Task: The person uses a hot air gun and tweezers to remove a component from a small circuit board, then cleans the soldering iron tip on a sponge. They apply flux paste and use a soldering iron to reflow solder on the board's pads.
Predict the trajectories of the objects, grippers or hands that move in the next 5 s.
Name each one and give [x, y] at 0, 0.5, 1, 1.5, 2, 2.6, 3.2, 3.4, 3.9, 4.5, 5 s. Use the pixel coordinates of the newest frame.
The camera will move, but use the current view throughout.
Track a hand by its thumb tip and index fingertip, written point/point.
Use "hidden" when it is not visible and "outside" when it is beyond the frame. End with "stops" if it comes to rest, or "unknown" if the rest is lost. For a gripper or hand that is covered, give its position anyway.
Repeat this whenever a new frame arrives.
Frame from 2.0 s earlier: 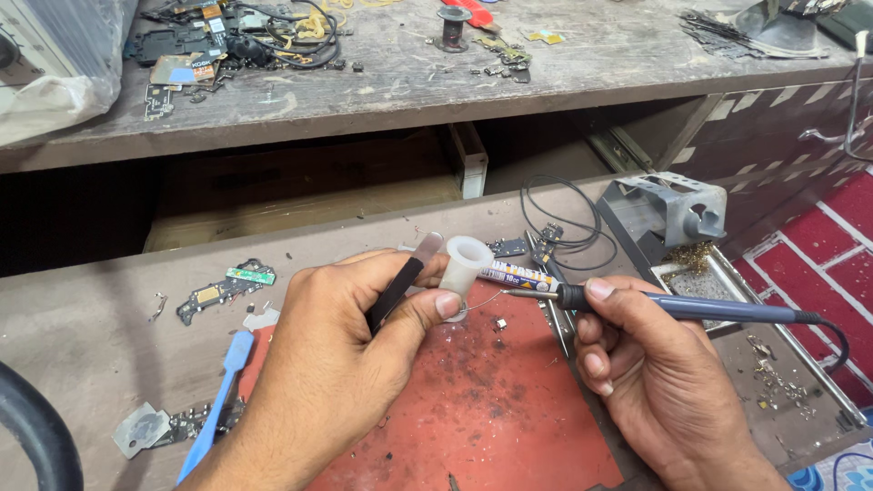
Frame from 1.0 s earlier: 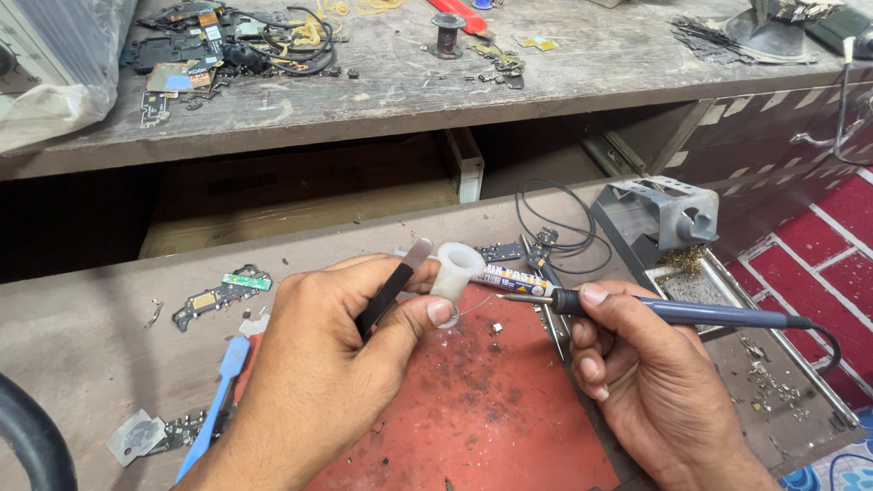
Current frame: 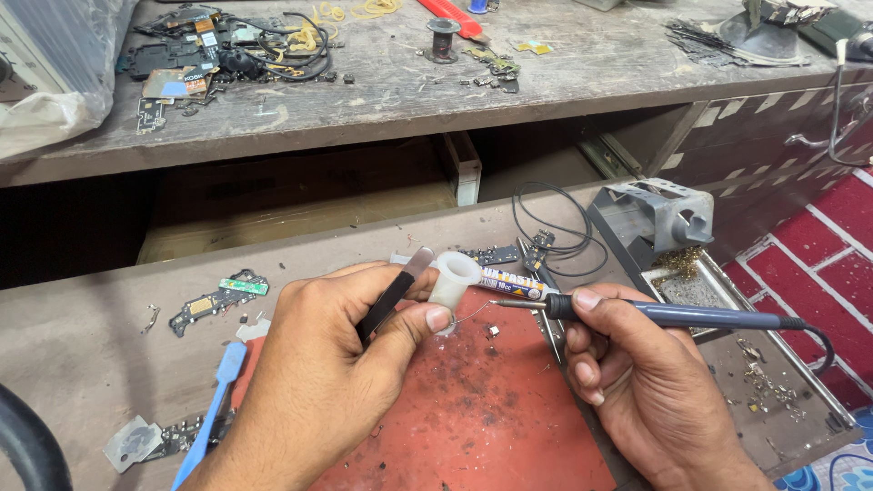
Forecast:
black tweezers: [386, 301] [384, 300] [388, 299] [389, 298] [357, 276] [410, 186] [410, 224] [385, 298] [390, 319] [394, 329] [392, 255]
white solder wire spool: [449, 289] [447, 289] [449, 290] [450, 290] [422, 265] [434, 202] [427, 214] stops
small green circuit board: hidden hidden hidden hidden [414, 323] [414, 323] [414, 323] [414, 323] [416, 327] [420, 337] [419, 340]
left hand: [438, 312]/[434, 292] [437, 311]/[433, 287] [440, 312]/[431, 296] [438, 312]/[432, 297] [416, 290]/[401, 258] [429, 214]/[433, 163] [406, 237]/[416, 193] [390, 313]/[405, 281] [394, 338]/[398, 312] [399, 355]/[403, 324] [389, 267]/[406, 262]

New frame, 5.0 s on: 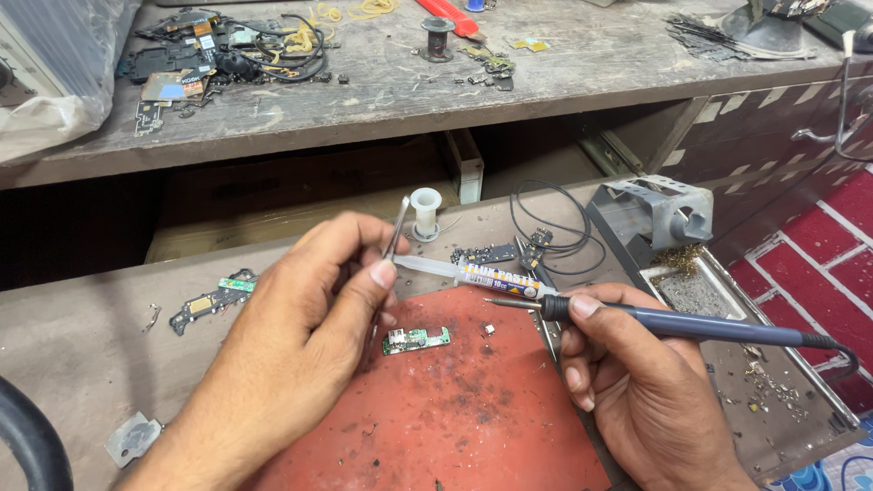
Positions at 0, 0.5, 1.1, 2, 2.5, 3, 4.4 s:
blue-grey soldering iron: [657, 322] [651, 322] [650, 326] [636, 321] [615, 339] [610, 349] [590, 345]
black tweezers: [389, 255] [398, 311] [373, 223] [368, 259] [381, 269] [377, 272] [369, 273]
left hand: [385, 266]/[403, 262] [411, 344]/[409, 307] [378, 254]/[398, 226] [409, 295]/[386, 290] [424, 302]/[394, 305] [418, 307]/[404, 300] [411, 304]/[400, 298]
right hand: [594, 303]/[576, 306] [587, 307]/[569, 308] [585, 311]/[566, 308] [554, 320]/[534, 303] [502, 342]/[491, 318] [500, 357]/[492, 331] [487, 349]/[483, 324]

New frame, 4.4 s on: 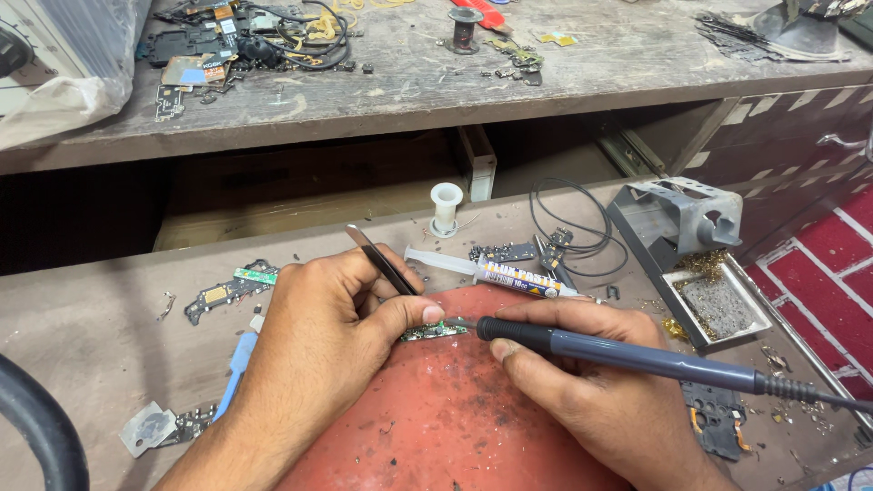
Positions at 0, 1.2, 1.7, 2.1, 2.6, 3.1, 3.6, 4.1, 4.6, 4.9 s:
blue-grey soldering iron: [614, 353] [622, 358] [615, 362] [616, 362] [616, 360] [620, 360] [627, 355] [633, 358] [627, 362] [624, 363]
black tweezers: [389, 271] [387, 274] [386, 274] [386, 274] [387, 272] [387, 272] [369, 277] [383, 264] [383, 264] [394, 262]
left hand: [432, 305]/[420, 298] [436, 303]/[422, 299] [435, 303]/[420, 302] [435, 304]/[420, 300] [436, 303]/[419, 299] [435, 303]/[420, 300] [405, 324]/[381, 326] [420, 299]/[401, 295] [427, 302]/[415, 288] [432, 294]/[420, 282]

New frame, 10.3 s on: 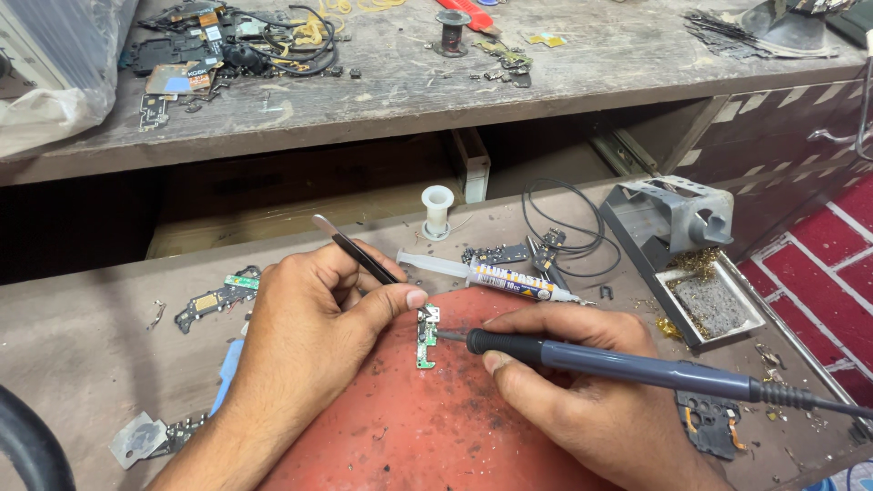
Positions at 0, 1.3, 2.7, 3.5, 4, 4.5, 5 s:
blue-grey soldering iron: [607, 363] [604, 363] [608, 347] [615, 316] [606, 313] stops
right hand: [497, 363]/[488, 336] [496, 363]/[487, 337] [498, 354]/[489, 333] [496, 329]/[485, 310] [489, 334]/[485, 314] stops

